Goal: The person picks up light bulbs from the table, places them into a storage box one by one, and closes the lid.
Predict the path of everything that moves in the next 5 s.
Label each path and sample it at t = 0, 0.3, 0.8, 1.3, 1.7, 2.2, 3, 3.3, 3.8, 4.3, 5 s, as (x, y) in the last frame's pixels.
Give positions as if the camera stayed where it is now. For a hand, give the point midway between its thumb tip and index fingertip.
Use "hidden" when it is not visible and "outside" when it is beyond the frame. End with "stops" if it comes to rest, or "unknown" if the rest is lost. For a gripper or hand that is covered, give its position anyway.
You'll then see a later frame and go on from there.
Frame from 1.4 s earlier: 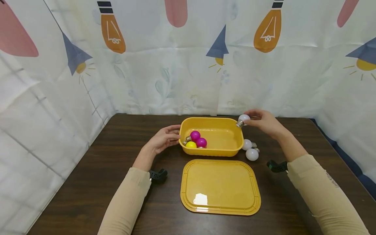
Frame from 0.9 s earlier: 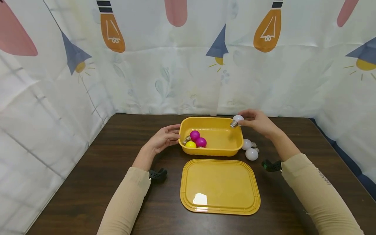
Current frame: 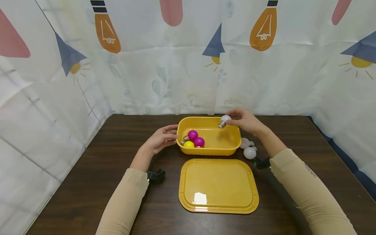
white light bulb: (225, 121) (222, 122) (218, 123) (215, 124) (212, 125) (210, 126) (208, 128) (207, 130) (206, 131) (204, 132) (204, 133)
right hand: (220, 119) (217, 120) (214, 121) (210, 123) (208, 124) (205, 125) (203, 127) (202, 129) (201, 131) (198, 132) (200, 130)

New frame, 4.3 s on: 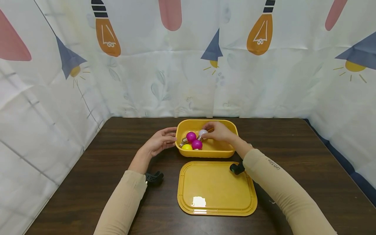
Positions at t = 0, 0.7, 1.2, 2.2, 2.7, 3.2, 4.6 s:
right hand: (197, 134) (199, 132) (203, 130) (210, 128) (218, 127) (224, 126) (243, 133)

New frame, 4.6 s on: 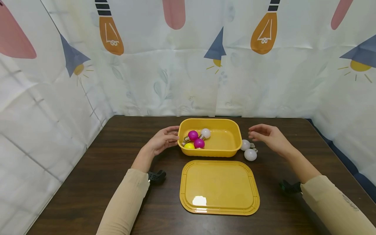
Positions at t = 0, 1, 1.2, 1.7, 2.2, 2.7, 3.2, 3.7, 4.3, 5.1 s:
right hand: (246, 132) (250, 143) (250, 145) (250, 150) (250, 154) (249, 156) (246, 157) (245, 158) (246, 157) (247, 154)

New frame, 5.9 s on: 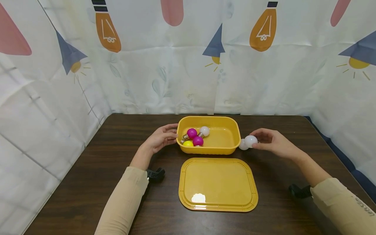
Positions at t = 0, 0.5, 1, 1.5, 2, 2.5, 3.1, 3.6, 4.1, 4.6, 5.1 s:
white light bulb: (251, 141) (250, 135) (245, 130) (237, 127) (231, 127) (224, 129) (219, 128) (217, 129) (214, 130) (212, 131) (210, 132)
right hand: (248, 142) (247, 135) (241, 130) (233, 128) (226, 127) (219, 129) (214, 128) (211, 128) (207, 129) (205, 131) (203, 133)

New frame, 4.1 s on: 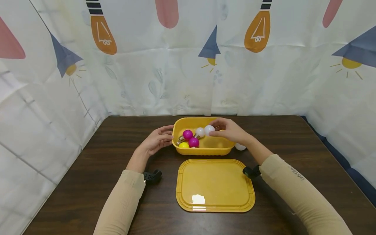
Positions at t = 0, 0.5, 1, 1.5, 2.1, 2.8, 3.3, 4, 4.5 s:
white light bulb: (210, 131) (208, 132) (206, 133) (205, 136) (204, 139) stops
right hand: (204, 130) (201, 132) (200, 134) (198, 136) (198, 139) (198, 140) (199, 138) (204, 136) (209, 136)

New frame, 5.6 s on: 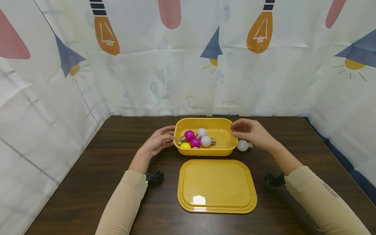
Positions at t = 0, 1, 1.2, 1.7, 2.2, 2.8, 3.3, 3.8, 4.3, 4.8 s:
white light bulb: (243, 146) (243, 146) (243, 146) (243, 146) (242, 145) (242, 145) (244, 142) (244, 140) (247, 137) (248, 132)
right hand: (227, 131) (240, 136) (241, 137) (240, 141) (238, 142) (237, 145) (239, 142) (241, 139) (242, 136) (244, 132)

